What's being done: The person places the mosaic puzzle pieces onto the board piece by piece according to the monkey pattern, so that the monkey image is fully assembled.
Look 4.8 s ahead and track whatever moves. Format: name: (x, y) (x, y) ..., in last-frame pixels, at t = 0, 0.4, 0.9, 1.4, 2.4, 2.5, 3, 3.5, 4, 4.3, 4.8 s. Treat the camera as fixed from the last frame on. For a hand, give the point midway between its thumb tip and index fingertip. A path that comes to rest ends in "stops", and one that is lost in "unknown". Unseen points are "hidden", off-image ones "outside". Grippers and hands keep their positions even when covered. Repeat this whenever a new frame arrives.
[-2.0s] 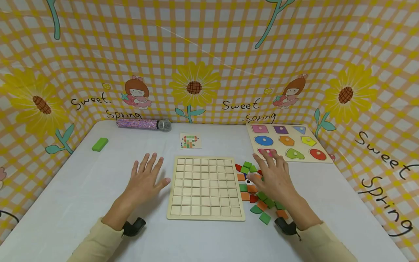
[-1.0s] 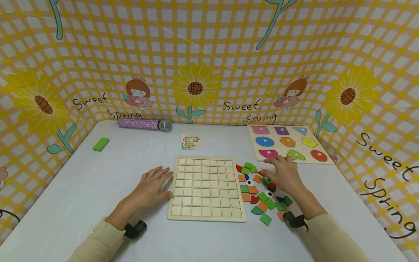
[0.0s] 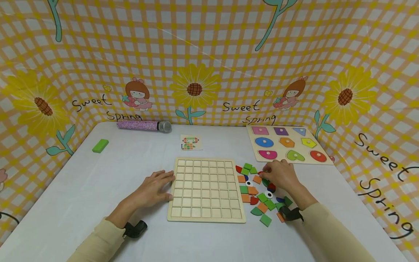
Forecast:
red quarter-circle tile: (261, 173) (262, 173) (262, 174) (261, 174) (211, 169) (203, 169) (190, 169) stops
right hand: (272, 173) (275, 174) (276, 174) (274, 174) (226, 169) (217, 168) (204, 169) (203, 169) (203, 169) (203, 170) (209, 166)

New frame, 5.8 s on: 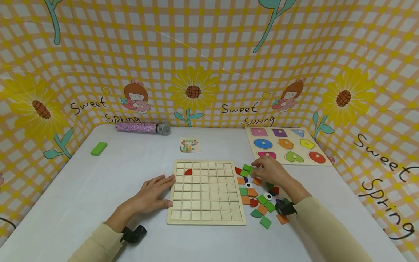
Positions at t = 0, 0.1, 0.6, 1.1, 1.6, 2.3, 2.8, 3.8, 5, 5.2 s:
light green square tile: (252, 172) (252, 172) (252, 172) (253, 171) (243, 171) (208, 173) (200, 172) (197, 172) stops
right hand: (262, 169) (262, 170) (263, 170) (264, 170) (255, 170) (221, 172) (213, 170) (210, 172) (249, 163) (252, 164)

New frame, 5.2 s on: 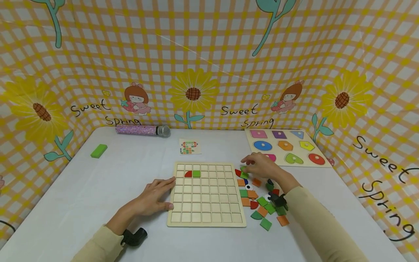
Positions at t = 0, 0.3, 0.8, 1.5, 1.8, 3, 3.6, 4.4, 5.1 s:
light green square tile: (244, 169) (244, 169) (244, 169) (238, 169) (228, 170) (205, 174) stops
right hand: (252, 166) (255, 167) (256, 168) (249, 168) (239, 169) (218, 173) (217, 174) (242, 168) (259, 174)

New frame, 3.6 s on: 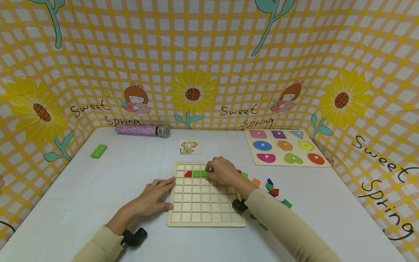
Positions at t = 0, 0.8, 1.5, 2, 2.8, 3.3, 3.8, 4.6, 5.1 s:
light green square tile: (245, 175) (245, 175) (245, 175) (245, 175) (244, 173) (237, 172) (218, 172) (213, 174) (213, 174)
right hand: (217, 174) (242, 168) (258, 174) (258, 175) (257, 174) (250, 172) (232, 172) (226, 173) (225, 174)

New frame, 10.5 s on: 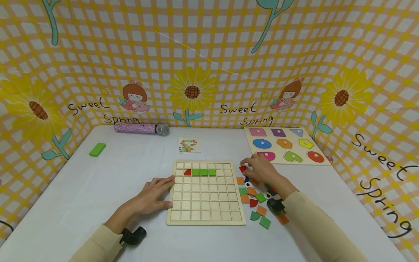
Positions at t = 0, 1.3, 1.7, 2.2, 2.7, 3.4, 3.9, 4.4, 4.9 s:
red quarter-circle tile: (243, 169) (231, 171) (222, 172) stops
right hand: (252, 168) (240, 171) (231, 172) (228, 172) (230, 170) (256, 172) (274, 179) (286, 192) (285, 180)

